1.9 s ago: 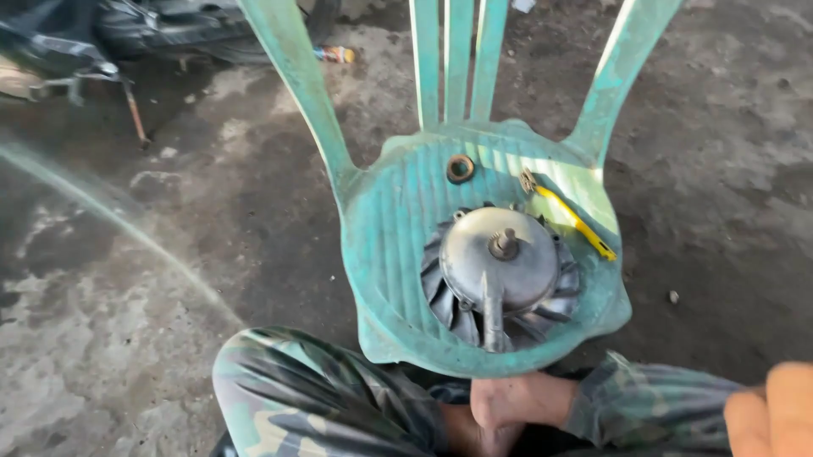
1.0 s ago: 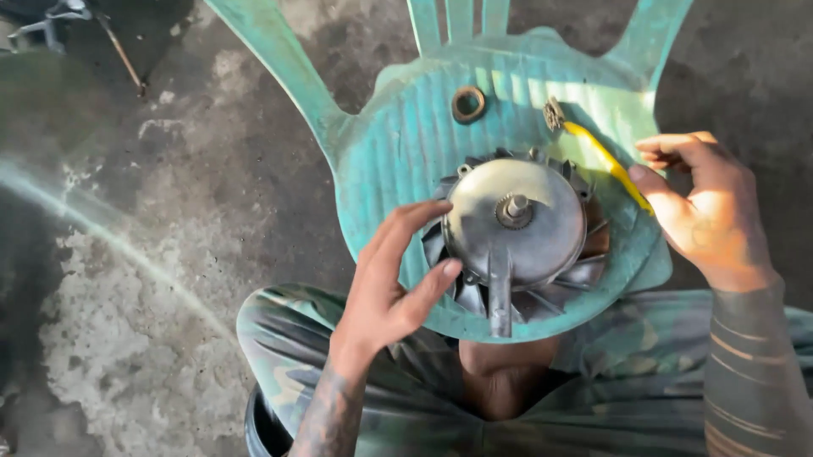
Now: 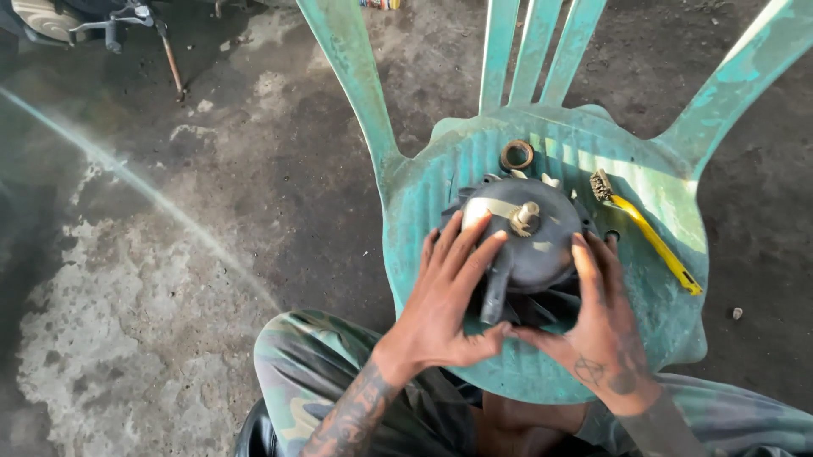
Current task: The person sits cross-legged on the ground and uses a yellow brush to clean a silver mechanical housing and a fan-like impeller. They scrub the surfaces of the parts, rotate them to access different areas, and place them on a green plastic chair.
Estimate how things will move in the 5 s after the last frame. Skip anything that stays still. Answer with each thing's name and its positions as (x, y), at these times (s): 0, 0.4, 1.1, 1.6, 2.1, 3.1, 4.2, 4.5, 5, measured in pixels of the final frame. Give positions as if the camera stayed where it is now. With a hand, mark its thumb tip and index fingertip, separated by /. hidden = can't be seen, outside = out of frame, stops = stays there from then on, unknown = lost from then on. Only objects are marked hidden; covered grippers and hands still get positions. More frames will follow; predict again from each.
silver metal housing with shaft: (521, 236) (476, 213) (503, 206) (498, 206) (490, 225) (533, 345) (435, 358) (468, 359) (470, 342)
fan-like metal impeller: (523, 260) (480, 237) (497, 225) (497, 225) (497, 225) (497, 225) (494, 226) (535, 214) (550, 176)
yellow wire brush: (648, 232) (648, 232) (628, 206) (660, 192) (715, 250) (671, 337) (518, 249) (616, 233) (671, 177)
left hand: (510, 328)/(504, 235) (431, 287)/(448, 208) (503, 211)/(488, 165) (532, 207)/(474, 150) (521, 254)/(467, 155) (557, 381)/(547, 282) (442, 364)/(429, 284) (480, 374)/(479, 293) (491, 355)/(486, 277)
right hand: (514, 333)/(580, 240) (481, 307)/(531, 213) (625, 223)/(643, 209) (666, 212)/(674, 204) (706, 272)/(720, 263) (680, 349)/(667, 333) (491, 297)/(523, 233) (574, 284)/(620, 222) (620, 213)/(678, 171)

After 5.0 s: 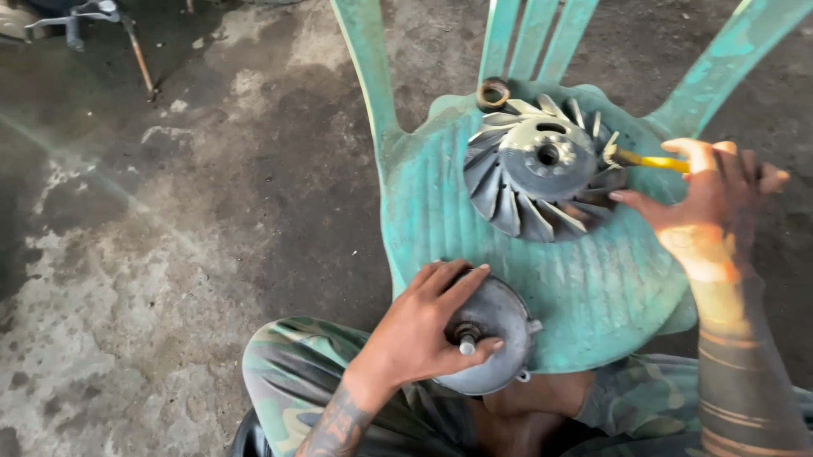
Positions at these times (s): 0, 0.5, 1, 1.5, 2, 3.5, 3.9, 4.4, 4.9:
silver metal housing with shaft: (475, 335) (519, 322) (515, 326) (508, 321) (497, 321) (491, 319) (501, 327) (519, 327) (517, 325)
yellow wire brush: (661, 163) (703, 270) (562, 351) (554, 367) (567, 353) (600, 317) (583, 344) (608, 299) (580, 317)
left hand: (499, 346)/(489, 268) (554, 326)/(527, 253) (504, 324)/(526, 286) (501, 319)/(532, 291) (504, 304)/(522, 289) (494, 295)/(512, 279) (506, 308)/(526, 282) (507, 306)/(525, 278) (502, 304)/(519, 274)
right hand: (613, 200)/(667, 156) (692, 285)/(691, 266) (581, 334)/(591, 334) (573, 340)/(592, 344) (578, 345)/(598, 341) (601, 321)/(625, 324) (589, 341)/(617, 340) (586, 311)/(604, 306) (571, 327)/(595, 316)

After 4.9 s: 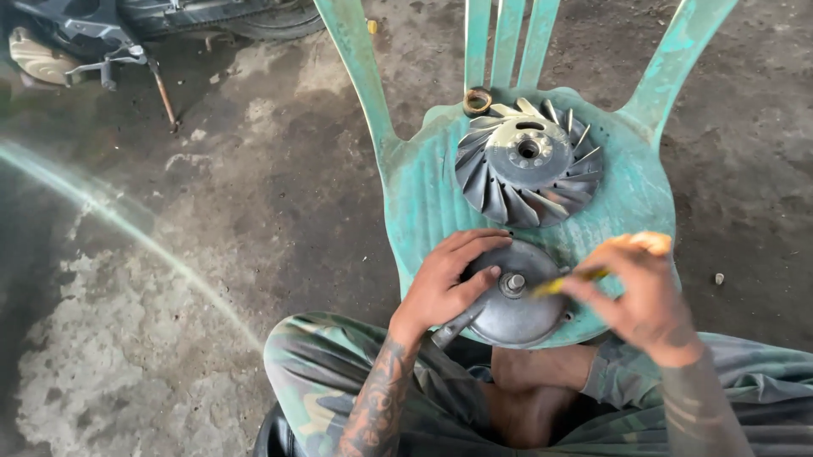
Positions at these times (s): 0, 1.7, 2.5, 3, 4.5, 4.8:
yellow wire brush: (569, 281) (692, 313) (605, 300) (575, 305) (577, 290) (586, 276)
left hand: (495, 266)/(509, 242) (570, 386)/(529, 396) (519, 432)/(495, 406) (437, 358)/(422, 333) (459, 297)/(480, 270) (508, 284)/(502, 266)
right hand: (562, 289)/(584, 279) (706, 306)/(695, 299) (620, 301)/(617, 292) (587, 311)/(592, 301) (595, 287)/(598, 284) (604, 279)/(608, 272)

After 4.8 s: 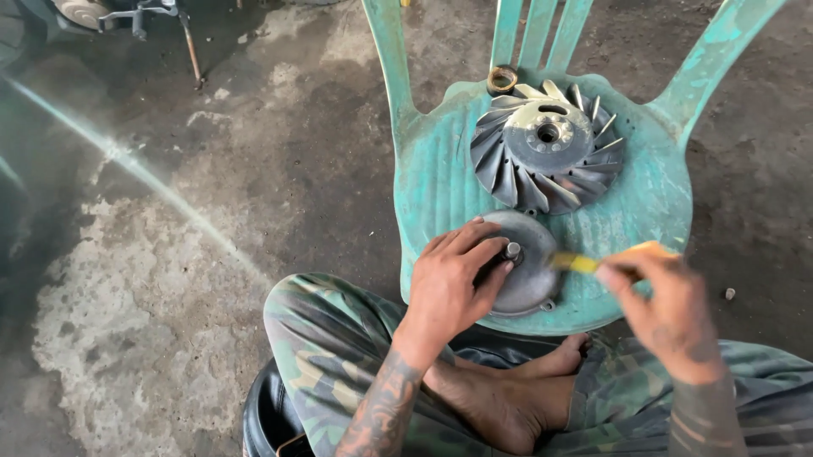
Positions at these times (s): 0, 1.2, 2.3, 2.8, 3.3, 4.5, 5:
silver metal housing with shaft: (508, 263) (531, 300) (520, 261) stops
yellow wire brush: (588, 265) (573, 290) (562, 277) (580, 278) (593, 291) (586, 276) (611, 290)
left hand: (507, 263)/(504, 244) (504, 292)/(506, 250) (487, 246)/(497, 216) stops
right hand: (607, 271)/(612, 264) (590, 339)/(584, 293) (577, 327)/(573, 279) (597, 330)/(592, 280) (613, 329)/(604, 289) (601, 311)/(595, 275) (636, 323)/(628, 290)

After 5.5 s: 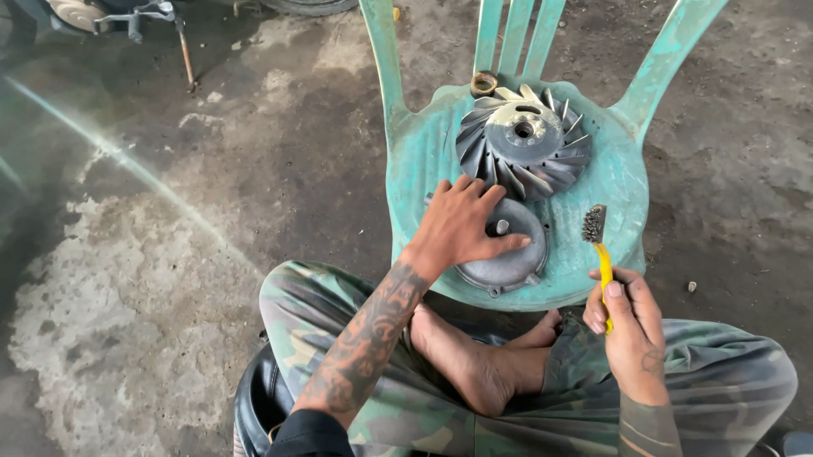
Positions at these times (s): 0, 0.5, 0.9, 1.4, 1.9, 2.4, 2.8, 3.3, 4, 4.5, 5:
silver metal housing with shaft: (500, 244) (494, 298) outside outside (484, 433) outside outside outside outside (490, 444) (495, 439)
yellow wire brush: (605, 264) (645, 305) outside outside (558, 450) outside outside outside (542, 439) (517, 436) (511, 423)
left hand: (528, 245)/(498, 201) (518, 307)/(479, 225) outside/(440, 396) outside/(437, 407) outside/(447, 423) outside outside outside outside/(509, 441) (479, 423)/(510, 403) (465, 419)/(511, 440)
right hand: (612, 283)/(590, 277) (650, 328)/(632, 315) (803, 398)/(804, 374) outside outside/(579, 451) outside outside outside (529, 456)/(559, 437) (514, 441)/(542, 446) (513, 437)/(538, 420)

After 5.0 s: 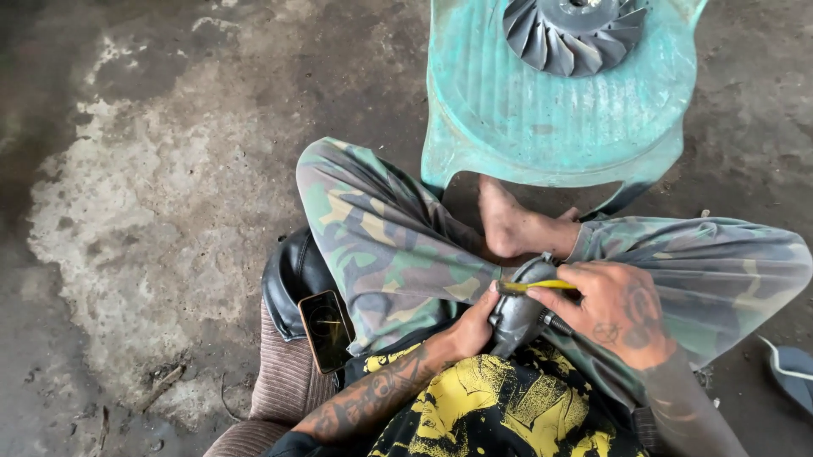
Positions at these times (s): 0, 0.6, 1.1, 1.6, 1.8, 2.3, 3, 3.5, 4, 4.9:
silver metal housing with shaft: (522, 305) (522, 303) (526, 302) (513, 300) (515, 299) (516, 303) (511, 295) (506, 294) (508, 294) (499, 287)
yellow wire brush: (541, 286) (562, 260) (587, 277) (559, 289) (553, 296) (557, 273) (550, 280) (585, 265) (538, 289) (535, 277)
left hand: (496, 282)/(535, 311) (502, 280)/(537, 300) (524, 324)/(542, 279) (499, 321)/(517, 277) (493, 315)/(513, 270) (484, 327)/(517, 273) (493, 307)/(511, 272) (487, 306)/(505, 271) (480, 288)/(509, 278) (462, 258)/(499, 266)
right hand: (546, 291)/(565, 287) (555, 273)/(580, 284) (601, 277)/(597, 317) (548, 292)/(568, 305) (544, 293)/(558, 308) (547, 272)/(574, 291) (559, 276)/(567, 296) (578, 269)/(587, 263) (562, 288)/(546, 277) (560, 280)/(550, 269)

